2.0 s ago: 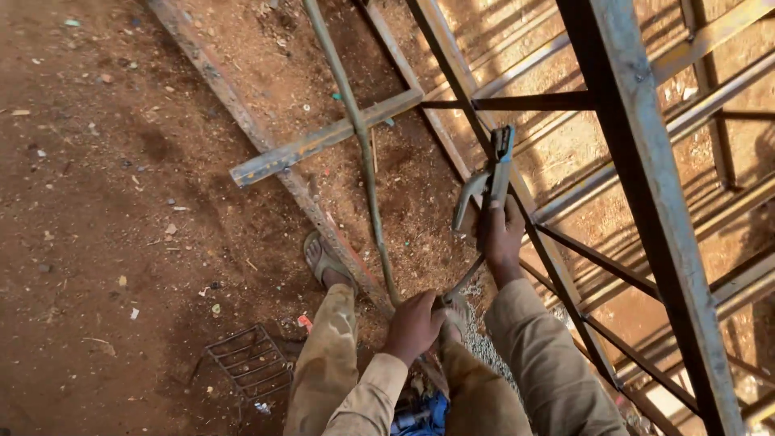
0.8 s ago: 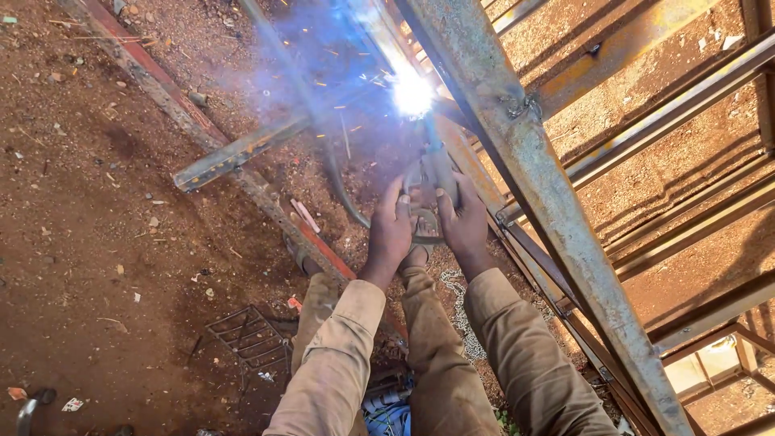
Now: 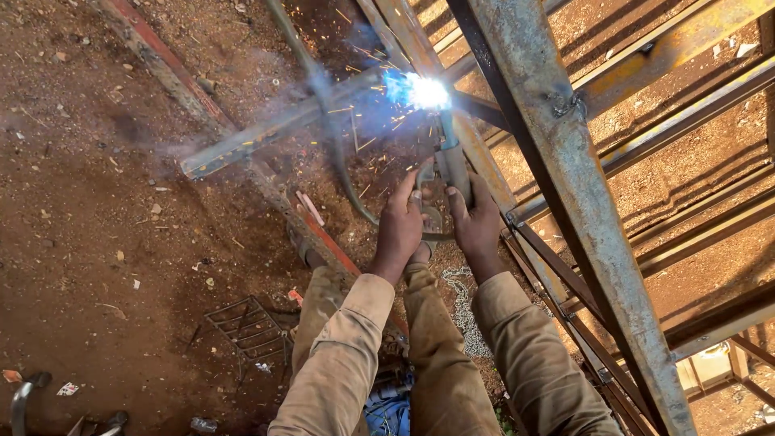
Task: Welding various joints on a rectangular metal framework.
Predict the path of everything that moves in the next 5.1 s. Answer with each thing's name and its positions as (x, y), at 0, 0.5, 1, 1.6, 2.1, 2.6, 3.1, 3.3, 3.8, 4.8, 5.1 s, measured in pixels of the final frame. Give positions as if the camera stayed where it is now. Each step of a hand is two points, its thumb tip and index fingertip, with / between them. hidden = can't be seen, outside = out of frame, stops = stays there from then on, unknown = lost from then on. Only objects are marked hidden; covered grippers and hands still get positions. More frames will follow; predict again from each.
grey and blue electrode holder with cable: (453, 163) (451, 161) (457, 158) (458, 159) (458, 157) (458, 157) (453, 174) (392, 246) (459, 243) (493, 218) (499, 217)
short welding electrode stub: hidden hidden (440, 114) (441, 114) (440, 115) (440, 115) (441, 109) (374, 195) (468, 154) (466, 120) hidden
left hand: (419, 193)/(420, 168) (418, 194)/(417, 170) (421, 193)/(417, 171) (423, 194)/(419, 171) (424, 192)/(422, 169) (420, 194)/(418, 168) (430, 201)/(415, 177) (419, 249)/(406, 213) (461, 301)/(460, 224) (508, 283)/(533, 238) (507, 275)/(541, 226)
right hand: (452, 188)/(461, 172) (452, 188)/(457, 171) (457, 183)/(454, 184) (460, 182)/(454, 186) (460, 181)/(453, 182) (457, 181)/(456, 178) (449, 209)/(462, 191) (421, 289)/(422, 247) (453, 323)/(479, 285) (494, 296)/(528, 262) (491, 294)/(528, 265)

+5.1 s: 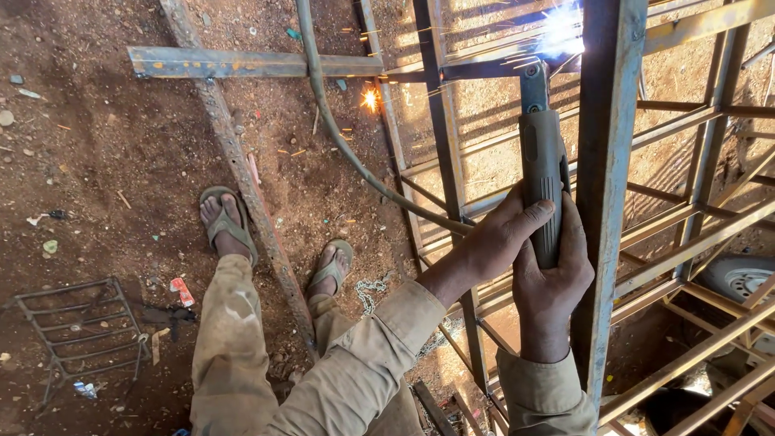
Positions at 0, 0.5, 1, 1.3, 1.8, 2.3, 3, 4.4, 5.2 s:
grey and blue electrode holder with cable: (541, 155) (540, 153) (542, 154) (545, 154) (541, 150) (540, 156) (543, 153) hidden (411, 86)
left hand: (545, 202)/(555, 180) (541, 200)/(551, 181) (541, 204)/(552, 180) (543, 206)/(551, 182) (540, 204)/(546, 183) (543, 208)/(550, 196) (542, 207)/(549, 181) outside outside
right hand: (521, 224)/(566, 193) (512, 220)/(562, 196) (512, 218)/(565, 198) (512, 220)/(566, 200) (506, 217)/(555, 198) (508, 224)/(554, 202) (512, 219)/(558, 200) unknown

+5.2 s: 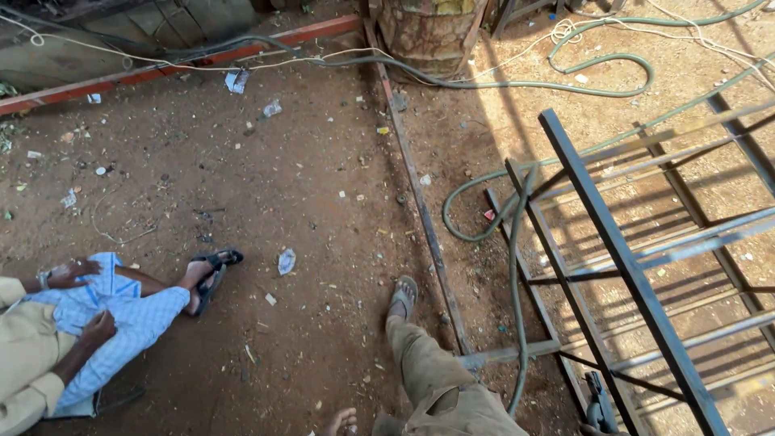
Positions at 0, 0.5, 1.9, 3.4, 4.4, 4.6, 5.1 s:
grey and blue electrode holder with cable: (599, 406) (573, 184) (429, 237) (451, 214) (506, 239) (556, 301) (487, 428)
long welding electrode rod: hidden hidden (464, 165) (538, 119) (618, 184) (662, 287) outside
left hand: (360, 418)/(359, 401) (365, 119)/(366, 110) (439, 150)/(436, 155) (523, 140)/(530, 132) (625, 175)/(635, 152) (687, 253)/(693, 233) (616, 322)/(643, 318)
right hand: (562, 383)/(580, 389) (545, 196)/(567, 208) (410, 208)/(426, 239) (420, 184)/(451, 226) (486, 209)/(503, 255) (549, 288)/(546, 307) (494, 432)/(487, 422)

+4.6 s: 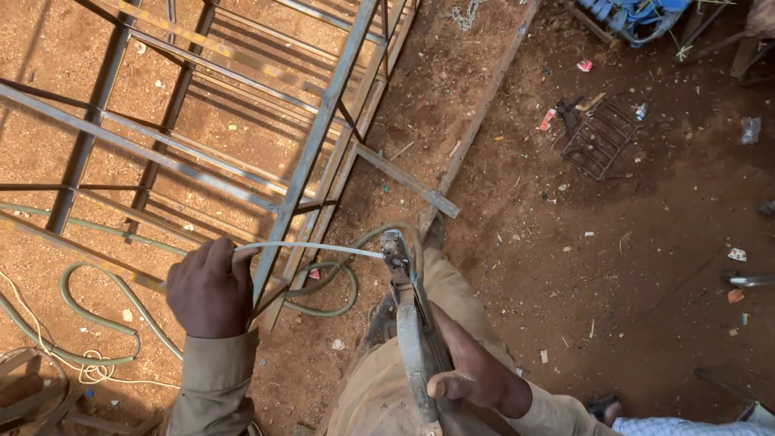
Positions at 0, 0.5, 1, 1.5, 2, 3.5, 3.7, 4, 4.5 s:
grey and blue electrode holder with cable: (414, 321) (507, 192) (477, 252) (419, 253) (376, 223) (340, 288) (331, 286) (328, 288) (324, 288)
long welding electrode rod: (309, 245) (493, 137) (459, 149) (419, 182) (379, 175) hidden (321, 245) (312, 235) (308, 234)
left hand: (253, 242)/(231, 254) (322, 159)/(297, 143) (322, 150)/(310, 150) (318, 144)/(307, 142) (317, 136)/(311, 140) unknown
right hand: (437, 383)/(411, 295) (508, 191)/(499, 190) (479, 258)/(463, 241) (438, 258)/(414, 246) (397, 227)/(375, 222) (312, 304)/(345, 280) (304, 303)/(332, 281) (301, 306)/(334, 283) (298, 306)/(333, 283)

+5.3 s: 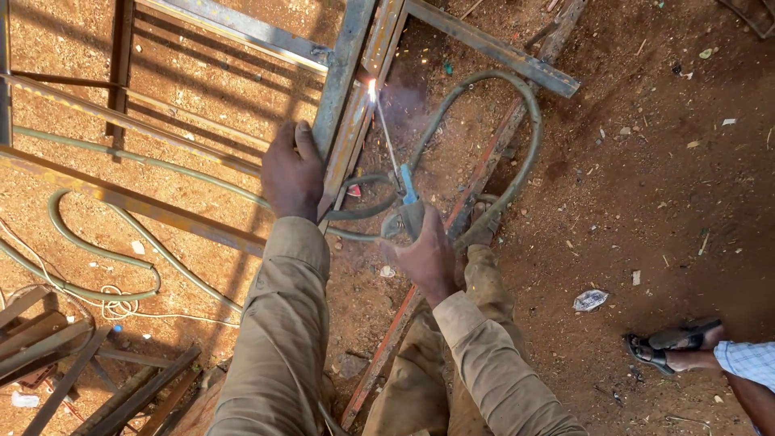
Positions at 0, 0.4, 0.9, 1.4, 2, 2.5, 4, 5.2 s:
grey and blue electrode holder with cable: (411, 212) (404, 210) (389, 216) (380, 212) (375, 212) (376, 211) (436, 350) (405, 249)
long welding electrode rod: (386, 133) (380, 128) (370, 133) (366, 130) (365, 129) (373, 128) (439, 246) (385, 130)
left hand: (303, 121)/(301, 124) (302, 119)/(302, 125) (300, 120)/(303, 128) (300, 119)/(304, 127) (300, 119)/(307, 135) (299, 120)/(304, 140) (278, 122)/(285, 116) (277, 113)/(288, 131)
right hand: (379, 242)/(424, 200) (376, 243)/(420, 200) (371, 249)/(407, 208) (364, 245)/(398, 204) (363, 246)/(396, 204) (369, 243)/(397, 205) (426, 357)/(445, 331) (430, 233)/(398, 226)

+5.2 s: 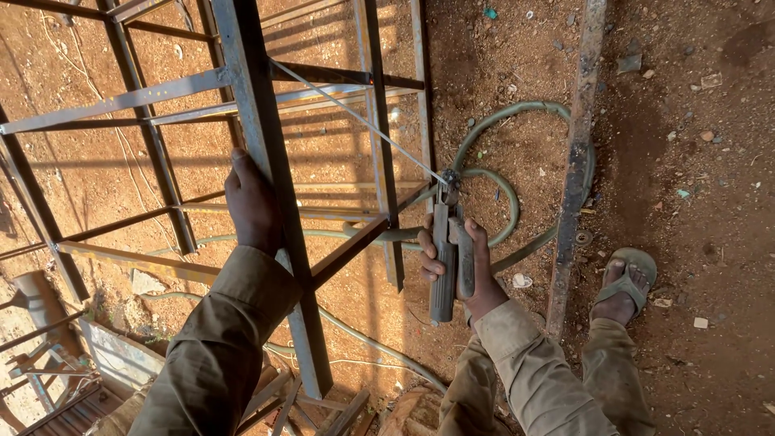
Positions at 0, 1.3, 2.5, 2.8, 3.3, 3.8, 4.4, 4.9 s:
grey and blue electrode holder with cable: (447, 248) (460, 249) (449, 252) (451, 250) (444, 251) (488, 339) (413, 371) (477, 386)
long welding electrode rod: (358, 117) (370, 126) (357, 135) (358, 133) (351, 134) (465, 229) (385, 287) (446, 290)
left hand: (234, 152)/(271, 165) (238, 160)/(277, 167) (240, 162)/(268, 161) (240, 161)/(268, 158) (239, 160)/(268, 156) (241, 159)/(271, 150) (244, 156)/(276, 142) (250, 303)/(256, 303)
right hand: (473, 218)/(430, 223) (484, 222)/(444, 226) (475, 211)/(431, 234) (477, 208)/(431, 230) (469, 206)/(424, 234) (482, 334)/(486, 326) (387, 384)/(415, 370) (449, 385)/(486, 358)

